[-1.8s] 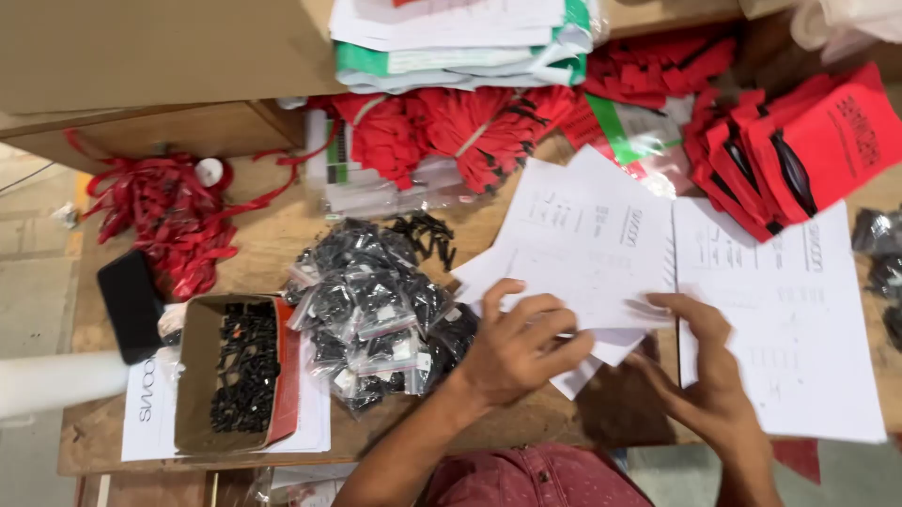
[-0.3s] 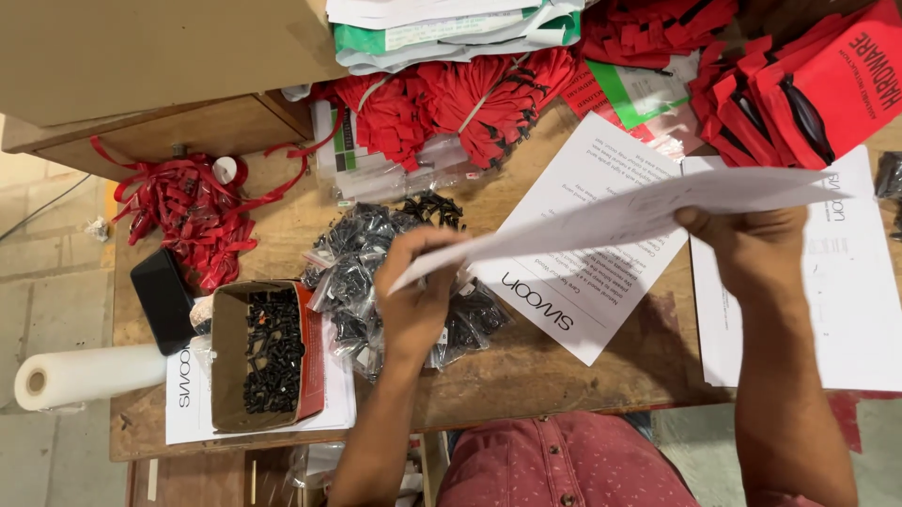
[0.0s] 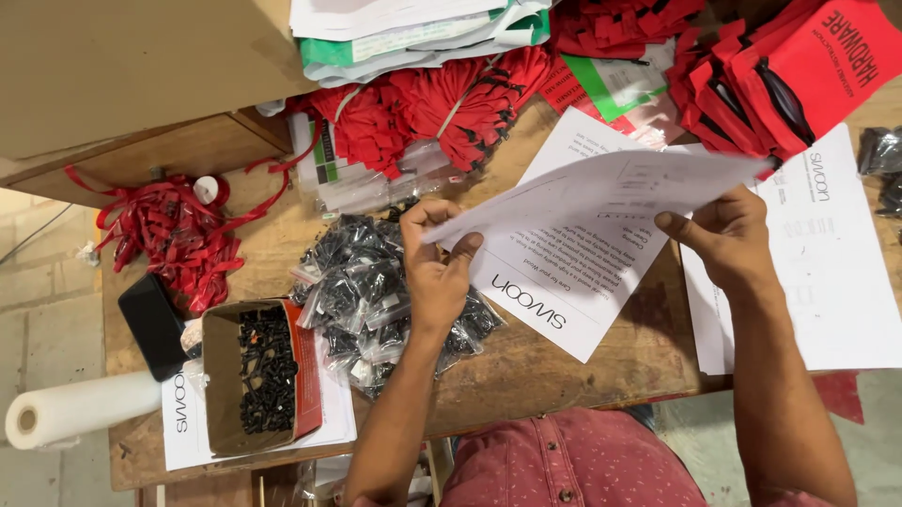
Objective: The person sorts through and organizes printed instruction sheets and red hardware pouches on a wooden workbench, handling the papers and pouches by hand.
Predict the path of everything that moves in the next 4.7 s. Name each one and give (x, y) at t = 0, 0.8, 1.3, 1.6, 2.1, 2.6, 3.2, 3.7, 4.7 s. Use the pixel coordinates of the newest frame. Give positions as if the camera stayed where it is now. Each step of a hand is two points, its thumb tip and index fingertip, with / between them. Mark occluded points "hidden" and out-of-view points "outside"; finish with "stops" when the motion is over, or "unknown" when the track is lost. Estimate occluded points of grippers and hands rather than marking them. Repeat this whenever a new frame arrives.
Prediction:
folded white instruction sheets: (599, 194) (590, 206) (611, 222) (609, 219) (567, 231) (562, 228) (540, 239) (546, 242) (540, 255)
left hand: (483, 236)/(449, 207) (473, 216)/(453, 199) (474, 233)/(477, 217) (473, 237)/(475, 224) (466, 237)/(466, 222) (468, 242)/(467, 222) (453, 256)/(455, 241) (456, 255)/(464, 232) (464, 211)/(466, 178)
right hand: (663, 221)/(675, 179) (713, 201)/(722, 172) (716, 210)/(713, 179) (731, 202)/(742, 170) (623, 263)/(620, 220) (591, 325)/(550, 289) (578, 348)/(535, 296) (511, 245)/(517, 200) (590, 245)/(584, 244)

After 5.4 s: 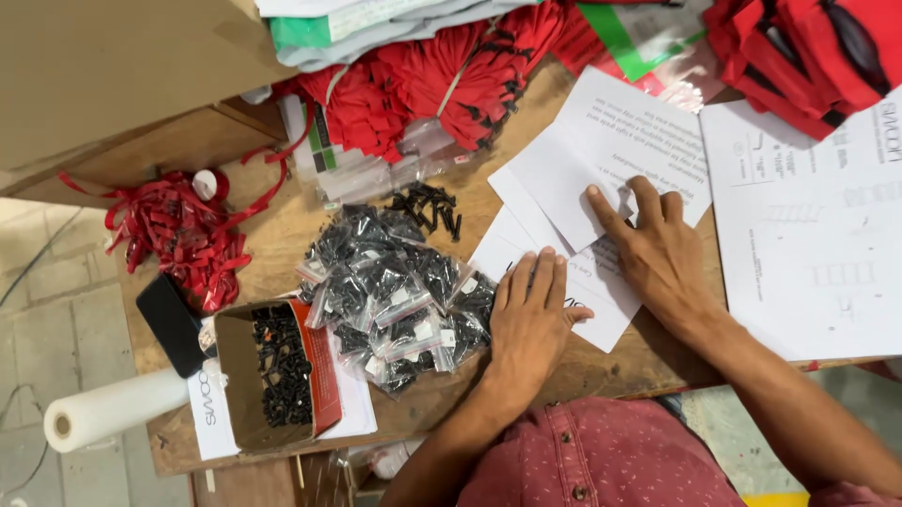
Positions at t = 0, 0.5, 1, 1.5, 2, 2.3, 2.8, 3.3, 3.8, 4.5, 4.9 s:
folded white instruction sheets: (571, 183) (562, 186) (566, 183) (560, 179) (557, 185) (573, 183) (576, 199) (527, 329) (479, 332) (705, 232) (621, 247)
red hardware zip pouch: hidden hidden hidden hidden hidden hidden hidden hidden (523, 178) (523, 194) (543, 209)
left hand: (595, 312)/(555, 260) (587, 298)/(557, 267) (592, 281)/(571, 245) (580, 237)/(610, 193) (537, 181)/(560, 138) (531, 169)/(544, 116) (519, 186)/(523, 179) (497, 307)/(495, 292) (467, 325)/(468, 311) (627, 239)/(616, 208) (597, 258)/(596, 238)
right hand: (637, 243)/(592, 192) (609, 238)/(569, 205) (610, 235)/(575, 202) (654, 268)/(620, 224) (633, 244)/(631, 213) (594, 230)/(623, 214) (625, 174)/(624, 161) outside (558, 242)/(541, 215) (733, 257)/(774, 190) (608, 250)/(593, 249)

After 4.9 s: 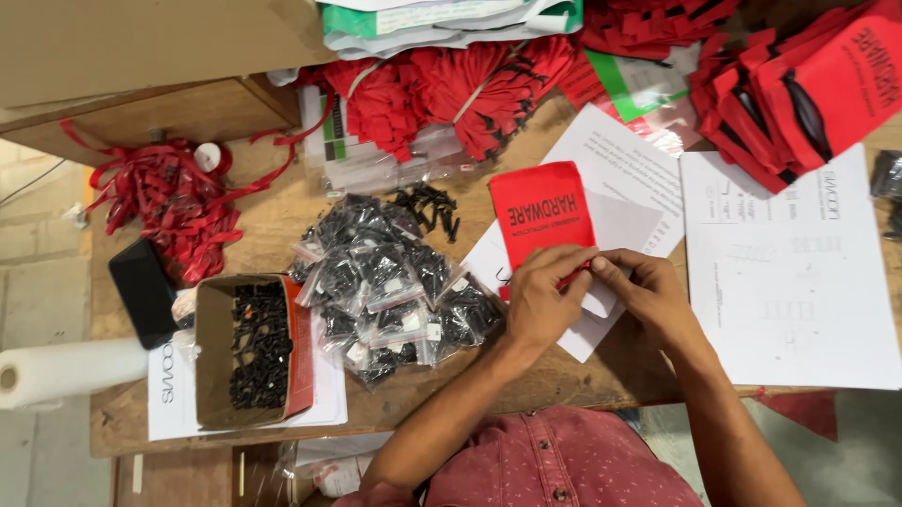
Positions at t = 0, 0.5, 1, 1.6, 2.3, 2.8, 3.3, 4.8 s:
folded white instruction sheets: (617, 246) (617, 246) (617, 246) (614, 321) (590, 317) (581, 322) (579, 317) (676, 306)
red hardware zip pouch: (543, 218) (536, 215) (551, 232) (549, 217) (554, 213) (560, 211) (564, 216) (581, 204)
left hand: (588, 268)/(589, 250) (581, 272)/(579, 256) (549, 295)/(542, 264) (558, 273)/(556, 272) (566, 273)/(559, 278) (600, 262)/(598, 254) (579, 285)/(610, 259) (555, 282)/(551, 256)
right hand: (598, 264)/(583, 263) (597, 274)/(585, 267) (618, 270)/(616, 272) (626, 349)/(674, 288) (599, 333)/(633, 280) (597, 333)/(624, 280) (597, 318)/(624, 270) (650, 289)/(686, 235)

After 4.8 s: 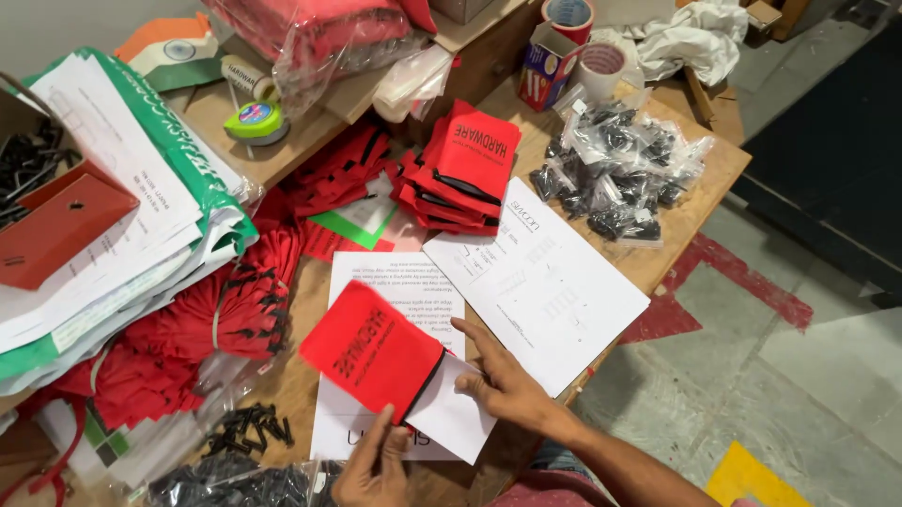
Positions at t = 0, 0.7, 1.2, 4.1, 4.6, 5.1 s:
folded white instruction sheets: (451, 406) (455, 424) (447, 409) hidden hidden hidden
red hardware zip pouch: (372, 352) (364, 367) (362, 368) (407, 380) (479, 197) (464, 154)
left hand: (397, 428)/(381, 408) (420, 406)/(424, 378) (418, 396)/(408, 371) (437, 458)/(421, 434) (407, 470)/(391, 441) (472, 451)/(437, 406)
right hand: (454, 383)/(451, 323) (453, 407)/(440, 337) (462, 409)/(461, 415) (471, 420)/(478, 357) (494, 227)/(504, 200) (531, 312)/(536, 281)

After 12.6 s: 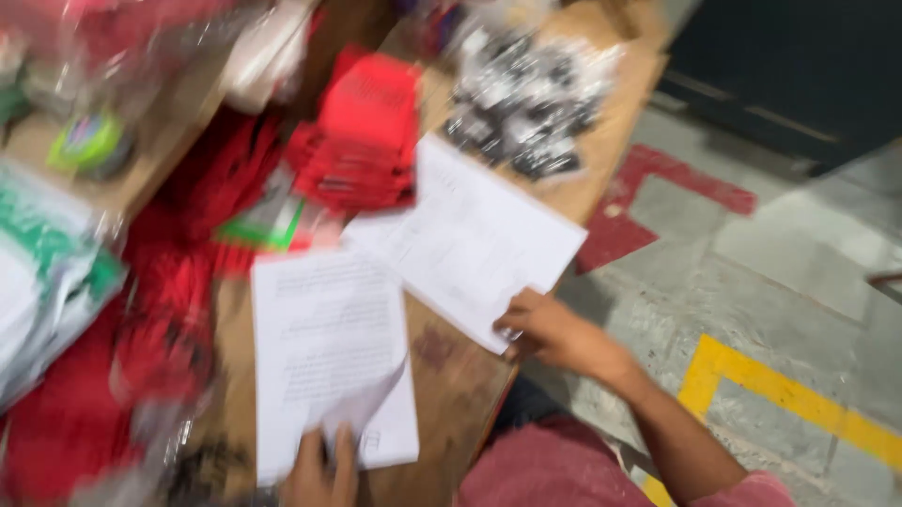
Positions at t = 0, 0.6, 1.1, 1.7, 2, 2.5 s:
assembly diagram sheet: (465, 239) (450, 249) (395, 294) (332, 382) (281, 411) (239, 427)
printed care text sheet: (333, 359) (313, 356) (306, 377) (407, 419) (339, 450) (226, 490)
left hand: (344, 431)/(329, 426) (329, 432)/(320, 432) (365, 472)/(369, 461) (410, 472)/(416, 468) (333, 500)/(323, 498) (336, 506)/outside
right hand: (519, 352)/(499, 330) (505, 328)/(493, 316) (463, 341)/(457, 337) (325, 410)/(315, 376) (397, 375)/(390, 342) outside/(308, 456)

